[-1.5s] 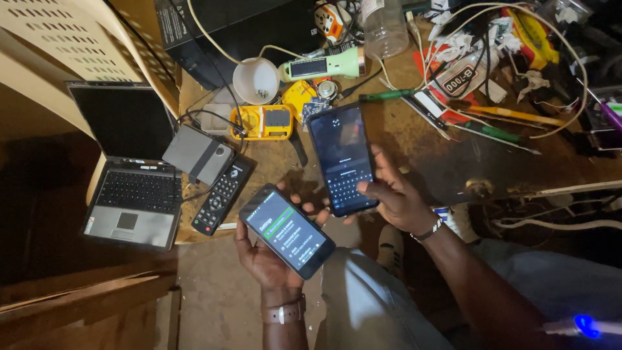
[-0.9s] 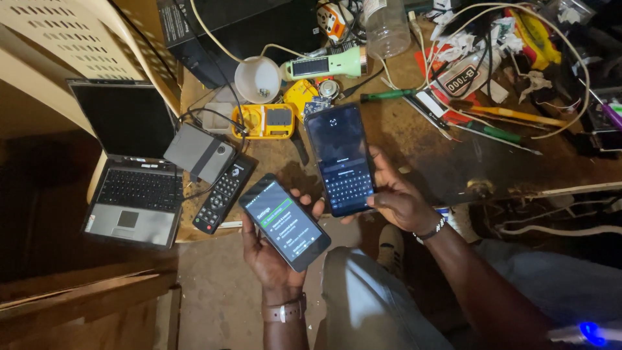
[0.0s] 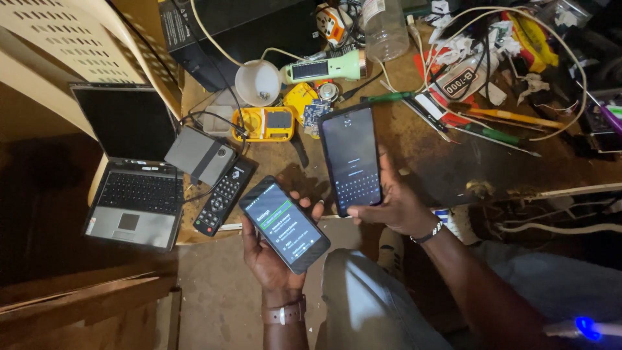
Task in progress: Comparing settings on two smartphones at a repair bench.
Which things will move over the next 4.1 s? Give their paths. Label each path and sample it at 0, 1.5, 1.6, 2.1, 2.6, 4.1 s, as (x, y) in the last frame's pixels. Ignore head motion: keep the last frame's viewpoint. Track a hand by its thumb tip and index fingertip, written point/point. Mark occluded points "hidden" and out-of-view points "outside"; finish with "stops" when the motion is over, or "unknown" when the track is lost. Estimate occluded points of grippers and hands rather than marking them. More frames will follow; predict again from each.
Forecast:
smaller black smartphone with Settings menu: (284, 225) (284, 224) (283, 224) (284, 225) (284, 223) (296, 233)
larger dark smartphone with thin bezels: (351, 159) (346, 162) (345, 161) (344, 160) (351, 158) (363, 169)
left hand: (245, 218)/(279, 189) (245, 217)/(281, 191) (245, 216)/(278, 186) (244, 218)/(279, 188) (242, 218)/(281, 190) (255, 225)/(298, 198)
right hand: (352, 210)/(371, 137) (368, 181)/(361, 149) (368, 183)/(356, 149) (368, 200)/(359, 148) (375, 175)/(359, 147) (371, 233)/(377, 151)

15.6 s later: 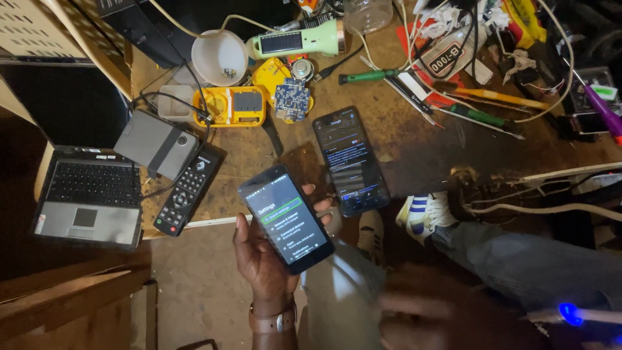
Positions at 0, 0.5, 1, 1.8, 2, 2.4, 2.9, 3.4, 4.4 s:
smaller black smartphone with Settings menu: (286, 219) (286, 218) (286, 219) (284, 219) (285, 219) (286, 220) (285, 220) (295, 221) (299, 221)
left hand: (239, 218)/(288, 181) (239, 218)/(288, 182) (237, 219)/(289, 184) (237, 219)/(286, 183) (237, 219)/(287, 184) (239, 218)/(289, 184) (239, 218)/(289, 184) (249, 216)/(302, 183) (248, 217)/(306, 184)
right hand: (376, 336)/(394, 326) (384, 187)/(371, 149) (383, 177)/(363, 151) (393, 163)/(381, 135) (407, 165)/(392, 140) (407, 168)/(396, 140) (408, 169)/(395, 140) (381, 183)/(364, 145) (423, 160)/(418, 120)

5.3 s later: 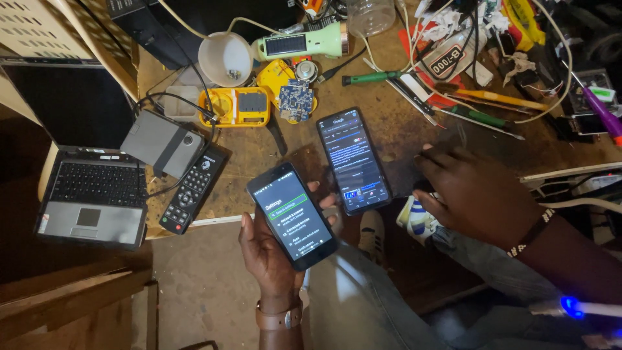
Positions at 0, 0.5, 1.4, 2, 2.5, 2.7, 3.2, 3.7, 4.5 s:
left hand: (246, 216)/(287, 180) (250, 216)/(264, 185) (248, 218)/(253, 171) (249, 218)/(254, 174) (251, 218)/(255, 173) (249, 218)/(257, 172) stops

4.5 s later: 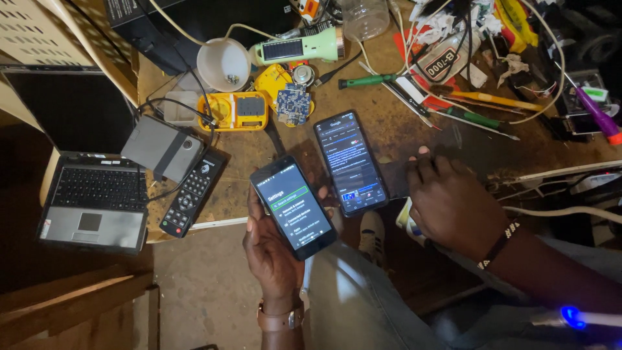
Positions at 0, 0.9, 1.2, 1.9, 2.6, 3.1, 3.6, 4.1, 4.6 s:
left hand: (250, 219)/(259, 175) (257, 218)/(262, 177) (283, 216)/(271, 181) (284, 215)/(274, 183) (276, 214)/(281, 177) (270, 219)/(277, 183) (272, 217)/(278, 177) (270, 219)/(278, 185) (268, 219)/(278, 187)
right hand: (414, 207)/(411, 161) (396, 189)/(382, 149) (420, 190)/(419, 153) (420, 201)/(419, 156) (414, 200)/(418, 156) (419, 200)/(419, 156) stops

